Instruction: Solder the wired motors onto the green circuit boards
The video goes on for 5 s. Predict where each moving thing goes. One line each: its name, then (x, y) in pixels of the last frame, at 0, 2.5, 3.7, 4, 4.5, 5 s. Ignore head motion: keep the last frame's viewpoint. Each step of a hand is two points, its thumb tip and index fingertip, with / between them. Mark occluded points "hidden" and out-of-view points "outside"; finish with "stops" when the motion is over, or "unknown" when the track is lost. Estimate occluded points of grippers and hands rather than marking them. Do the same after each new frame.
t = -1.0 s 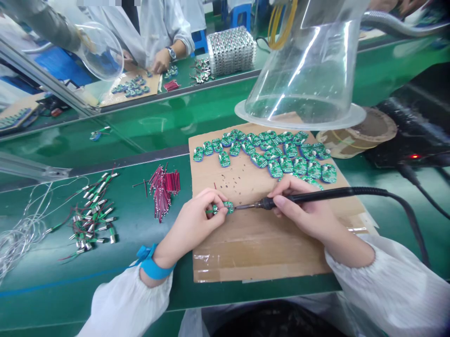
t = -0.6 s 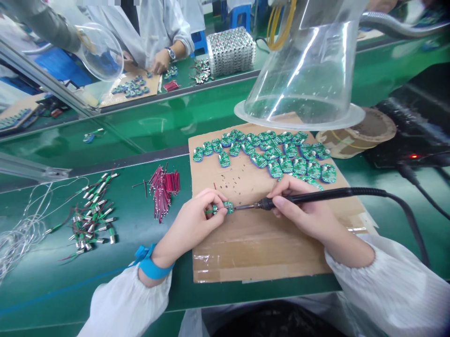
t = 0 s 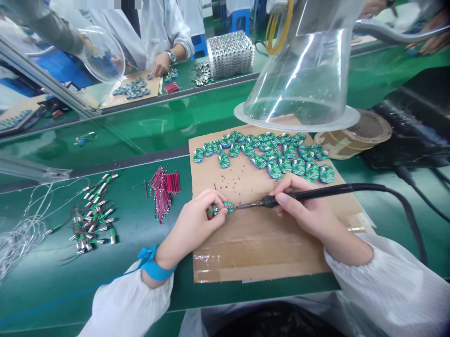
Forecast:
black soldering iron: (299, 196) (280, 203) (266, 199) (261, 201) (285, 192) (296, 196)
green circuit board: (228, 207) (98, 130) stops
small wired motor: (214, 211) (80, 136) stops
left hand: (224, 210)/(222, 213) (137, 184)/(138, 180) (220, 197)/(221, 200) (220, 198)/(220, 199) (219, 204)/(218, 207) (219, 207)/(218, 210)
right hand: (275, 193)/(277, 199) (271, 202)/(259, 197) (249, 200)/(242, 190) (246, 201)/(237, 192) (261, 191)/(263, 171) (271, 194)/(271, 193)

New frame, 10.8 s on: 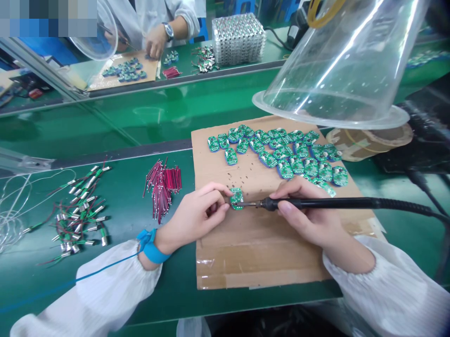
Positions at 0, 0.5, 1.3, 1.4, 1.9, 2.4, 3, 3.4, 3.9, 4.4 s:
black soldering iron: (307, 203) (305, 204) (331, 194) (327, 196) (309, 202) (304, 203) stops
right hand: (276, 202)/(275, 200) (275, 204)/(274, 200) (308, 185)/(304, 188) (301, 190)/(298, 193) (284, 199)/(280, 197) (276, 202)/(274, 199) (274, 202)/(272, 198) (274, 203)/(272, 198) stops

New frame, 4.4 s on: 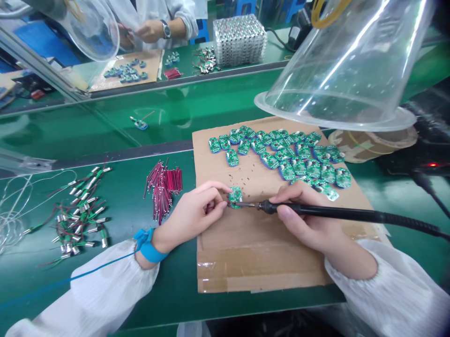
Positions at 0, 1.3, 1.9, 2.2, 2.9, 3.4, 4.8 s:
black soldering iron: (306, 210) (304, 209) (337, 189) (320, 202) (307, 209) stops
short red wire: hidden hidden (210, 194) (228, 201) hidden hidden hidden
left hand: (222, 204)/(222, 210) (222, 206)/(220, 212) (207, 195)/(208, 194) (221, 203)/(221, 204) (226, 203)/(224, 209) stops
right hand: (275, 209)/(275, 203) (275, 207)/(274, 202) (333, 184)/(329, 176) (299, 196)/(297, 191) (280, 207)/(278, 203) (277, 208)/(276, 202) (277, 204)/(275, 201)

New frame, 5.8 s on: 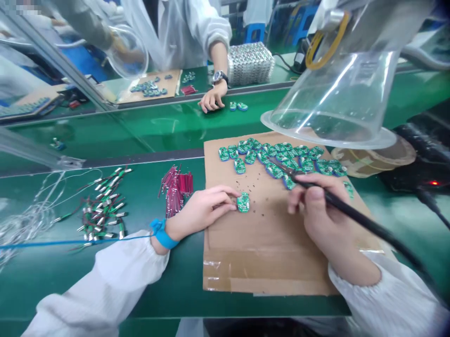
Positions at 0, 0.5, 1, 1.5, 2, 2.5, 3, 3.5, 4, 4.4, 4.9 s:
black soldering iron: (325, 195) (261, 217) (264, 216) (269, 216) (286, 221) (297, 226) (295, 226) (312, 220) (330, 207) stops
green circuit board: (243, 202) (236, 211) (242, 214) (247, 213) (251, 212) (255, 210) stops
short red wire: hidden (227, 197) (232, 200) (241, 199) (244, 196) (247, 193) (247, 193) (247, 193) hidden hidden hidden
small wired motor: hidden hidden (87, 172) hidden hidden hidden hidden (229, 208) (238, 208) stops
left hand: (236, 209)/(236, 212) (119, 186)/(115, 177) (102, 167)/(95, 164) (106, 159)/(105, 151) (261, 214)/(260, 216) (260, 223)/(261, 223) (260, 224)/(257, 225) (245, 206)/(242, 209) (248, 210)/(248, 213) stops
right hand: (306, 187)/(298, 181) (249, 214)/(239, 208) (254, 216)/(243, 210) (260, 217)/(249, 211) (267, 215)/(264, 217) (267, 220)/(268, 223) (266, 221)/(267, 223) (287, 212)/(287, 192) (307, 199)/(307, 206) (304, 201)/(305, 208) (304, 202)/(303, 208)

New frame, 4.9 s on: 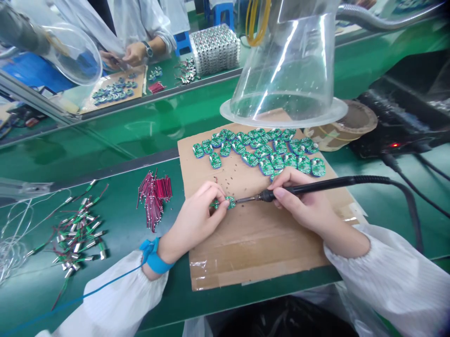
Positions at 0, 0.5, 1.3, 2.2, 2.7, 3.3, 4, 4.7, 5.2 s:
black soldering iron: (295, 190) (300, 186) (295, 191) (296, 190) (294, 192) (308, 182) (315, 188) (282, 210) (259, 226)
green circuit board: (230, 202) (230, 203) (228, 203) (227, 203) (228, 203) (228, 206) (130, 120) (50, 158) (50, 158)
small wired motor: (215, 204) (215, 204) (210, 204) (211, 204) (212, 203) (210, 203) (147, 194) (34, 177) (34, 177)
left hand: (226, 203)/(224, 207) (226, 203)/(223, 207) (221, 207)/(220, 210) (223, 206)/(221, 209) (223, 205)/(220, 208) (223, 205)/(219, 207) (151, 132)/(150, 121) unknown
right hand: (273, 188)/(275, 193) (279, 182)/(281, 188) (272, 192)/(273, 195) (275, 187)/(277, 194) (268, 192)/(273, 196) (286, 175)/(287, 182) (283, 179)/(277, 170) unknown

